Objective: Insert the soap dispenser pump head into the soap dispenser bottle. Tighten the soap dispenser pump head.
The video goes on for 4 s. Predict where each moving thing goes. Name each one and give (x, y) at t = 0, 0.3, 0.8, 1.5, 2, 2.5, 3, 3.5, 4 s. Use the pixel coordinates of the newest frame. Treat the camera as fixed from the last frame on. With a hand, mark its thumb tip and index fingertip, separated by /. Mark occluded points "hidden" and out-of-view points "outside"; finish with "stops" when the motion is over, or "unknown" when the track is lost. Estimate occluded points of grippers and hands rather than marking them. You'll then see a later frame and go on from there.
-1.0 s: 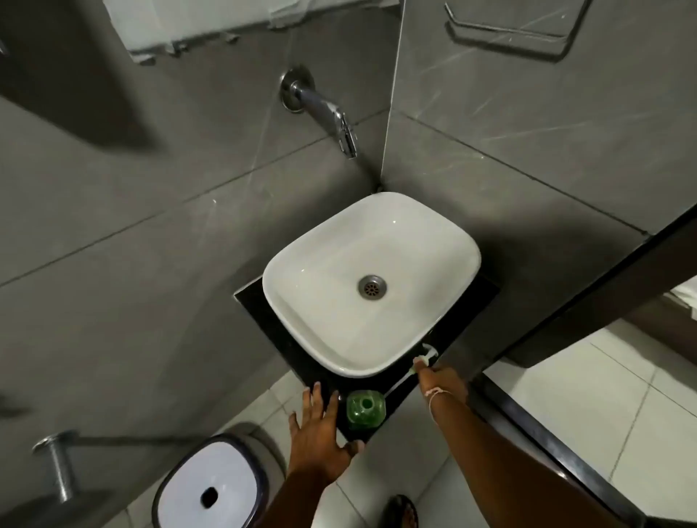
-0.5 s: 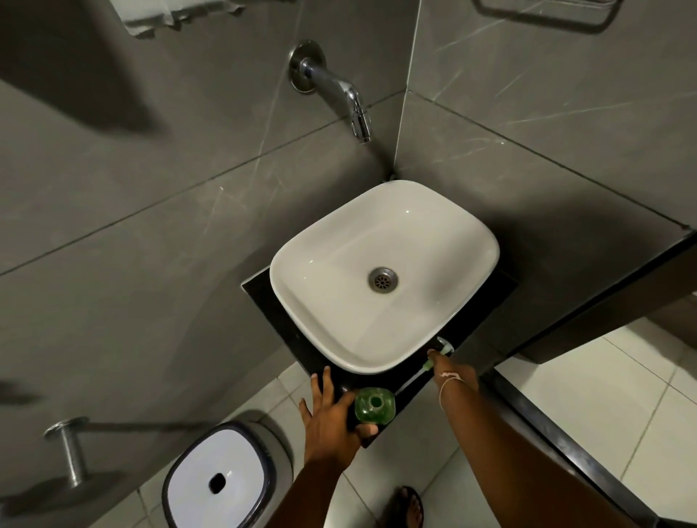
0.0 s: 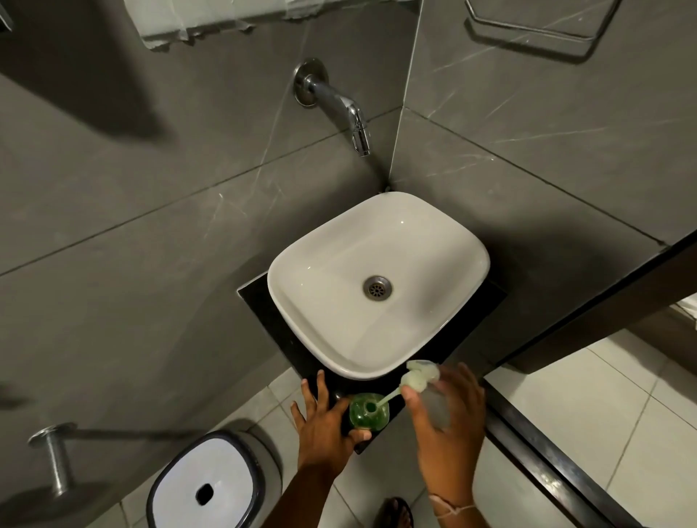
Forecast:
white soap dispenser pump head: (418, 377) (384, 395) (367, 407) (369, 402) (377, 411) (372, 408) (368, 404) (370, 401) (373, 397)
right hand: (401, 387)/(419, 376) (378, 407)/(389, 389) (361, 414)/(369, 392) (356, 414)/(364, 392) (349, 418)/(368, 404) (344, 415)/(371, 400) (354, 415)/(364, 388) (354, 415)/(366, 402) (360, 412)/(367, 393)

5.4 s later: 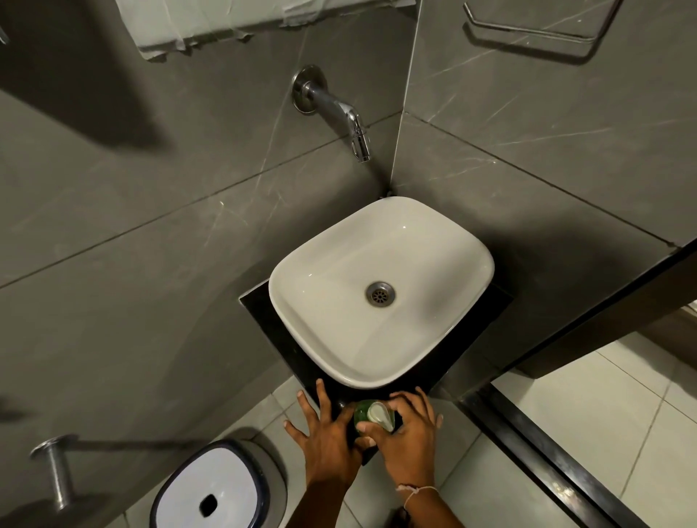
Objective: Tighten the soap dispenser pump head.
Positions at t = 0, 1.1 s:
right hand: (358, 426)/(373, 412) (374, 410)/(375, 402)

